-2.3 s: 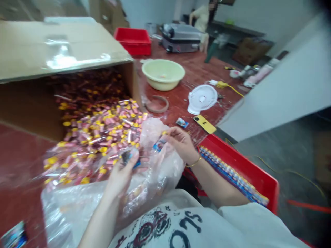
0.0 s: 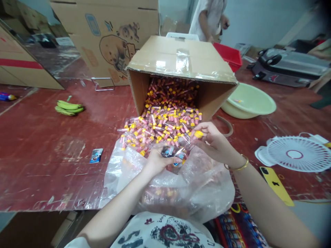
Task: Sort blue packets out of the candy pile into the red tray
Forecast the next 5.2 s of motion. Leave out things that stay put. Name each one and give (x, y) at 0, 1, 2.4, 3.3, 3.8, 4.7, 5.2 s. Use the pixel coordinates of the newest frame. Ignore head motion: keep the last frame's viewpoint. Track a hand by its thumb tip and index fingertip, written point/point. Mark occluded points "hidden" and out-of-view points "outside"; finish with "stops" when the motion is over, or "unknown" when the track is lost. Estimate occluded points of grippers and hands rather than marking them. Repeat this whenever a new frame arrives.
stack of blue packets: (172, 154) (180, 152) (179, 153) (167, 154) (172, 153) (174, 156) (177, 153)
yellow-capped candy tube with blue packet: (192, 141) (187, 158) (269, 224) hidden hidden hidden hidden
yellow-capped candy tube with blue packet: hidden hidden hidden (180, 140) (194, 141) (186, 145) (189, 154)
left hand: (182, 160)/(175, 152) (193, 149)/(192, 151) (191, 153)/(185, 148) (178, 154)/(178, 153) (186, 157)/(183, 155) (188, 159)/(185, 158) (193, 153)/(191, 155)
right hand: (193, 141)/(194, 133) (181, 167)/(190, 149) (278, 215)/(279, 217) (179, 139)/(182, 132) (199, 144)/(201, 138) (190, 145)/(192, 141) (179, 166)/(189, 148)

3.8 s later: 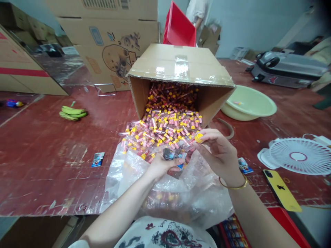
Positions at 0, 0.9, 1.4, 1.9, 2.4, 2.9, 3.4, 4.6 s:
stack of blue packets: (173, 156) (174, 159) (177, 156) (178, 157) (184, 160) (183, 158) (169, 158) (172, 158)
yellow-capped candy tube with blue packet: (193, 143) (186, 148) (189, 157) (190, 157) (285, 192) (280, 242) hidden hidden
yellow-capped candy tube with blue packet: hidden hidden hidden hidden hidden hidden (179, 142) (183, 151)
left hand: (186, 160)/(183, 158) (189, 162)/(186, 161) (193, 156)/(191, 158) (194, 159)/(193, 157) (196, 159)/(194, 156) (194, 157)/(189, 155) (177, 157)/(174, 157) (184, 157)/(184, 156)
right hand: (198, 147)/(200, 141) (190, 148)/(192, 144) (180, 169)/(190, 151) (181, 170)/(194, 153) (293, 194)/(290, 196) (291, 233)/(288, 234) (181, 145)/(181, 142) (186, 153)/(187, 148)

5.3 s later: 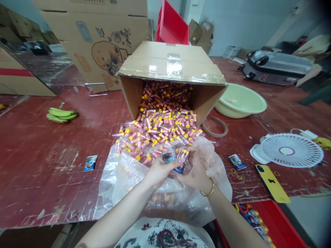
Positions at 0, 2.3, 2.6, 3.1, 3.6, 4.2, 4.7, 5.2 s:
stack of blue packets: (169, 158) (162, 160) (164, 158) (165, 159) (166, 160) (168, 158) (168, 160) (169, 155)
yellow-capped candy tube with blue packet: hidden hidden (184, 143) (180, 143) (178, 148) (178, 160) (180, 162) (277, 207)
left hand: (184, 159)/(183, 157) (172, 159)/(170, 157) (177, 160)/(174, 160) (177, 161)/(172, 153) (178, 163)/(173, 159) (180, 152)/(182, 156) (183, 159)/(182, 155) (183, 159)/(178, 152)

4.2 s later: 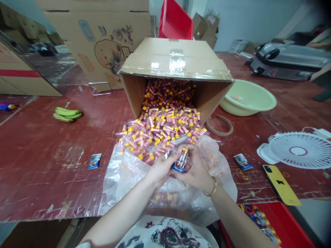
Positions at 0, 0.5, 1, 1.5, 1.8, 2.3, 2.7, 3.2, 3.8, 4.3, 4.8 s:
stack of blue packets: (171, 157) (171, 159) (172, 154) (175, 157) (168, 156) (160, 160) (166, 160) (171, 152) (173, 155) (174, 156) (181, 156)
yellow-capped candy tube with blue packet: (181, 159) (183, 161) (286, 210) outside hidden hidden hidden hidden hidden hidden hidden
yellow-capped candy tube with blue packet: hidden hidden hidden hidden hidden (177, 142) (176, 147) (180, 157) (183, 158) (184, 159) outside
left hand: (183, 152)/(185, 155) (186, 159)/(185, 155) (186, 158)/(181, 151) (185, 158)/(183, 154) (176, 158)/(175, 156) (174, 162)/(171, 161) (180, 162)/(177, 161) (182, 147)/(186, 152) (187, 157)/(186, 154) (189, 159)/(186, 156) (191, 157)/(188, 153)
right hand: (172, 173)/(182, 151) (175, 173)/(185, 151) (295, 205)/(294, 211) (306, 237)/(305, 239) (237, 177)/(236, 174) (179, 145)/(180, 140) (178, 146)/(181, 142) (172, 171)/(182, 150) (174, 169)/(184, 150) (183, 163)/(187, 154) (306, 242)/outside

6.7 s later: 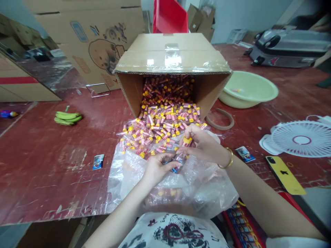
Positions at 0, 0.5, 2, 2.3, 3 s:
stack of blue packets: (172, 163) (175, 156) hidden (182, 152) (163, 161)
yellow-capped candy tube with blue packet: (184, 147) (182, 157) outside outside hidden
left hand: (181, 162)/(178, 159) (183, 150)/(188, 155) unknown
right hand: (179, 148)/(187, 140) (176, 170)/(182, 148) outside (325, 243)/outside (174, 155)/(172, 147)

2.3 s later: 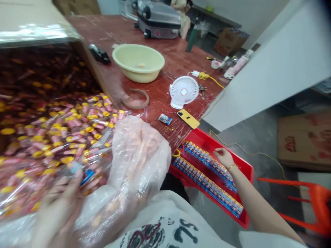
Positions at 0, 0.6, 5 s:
stack of blue packets: (79, 174) (49, 210) hidden
translucent plastic bag: (119, 186) (119, 186) (102, 204)
left hand: (93, 169)/(91, 170) (52, 209)/(47, 227) outside
right hand: (215, 148)/(216, 151) (101, 170)/(95, 163) unknown

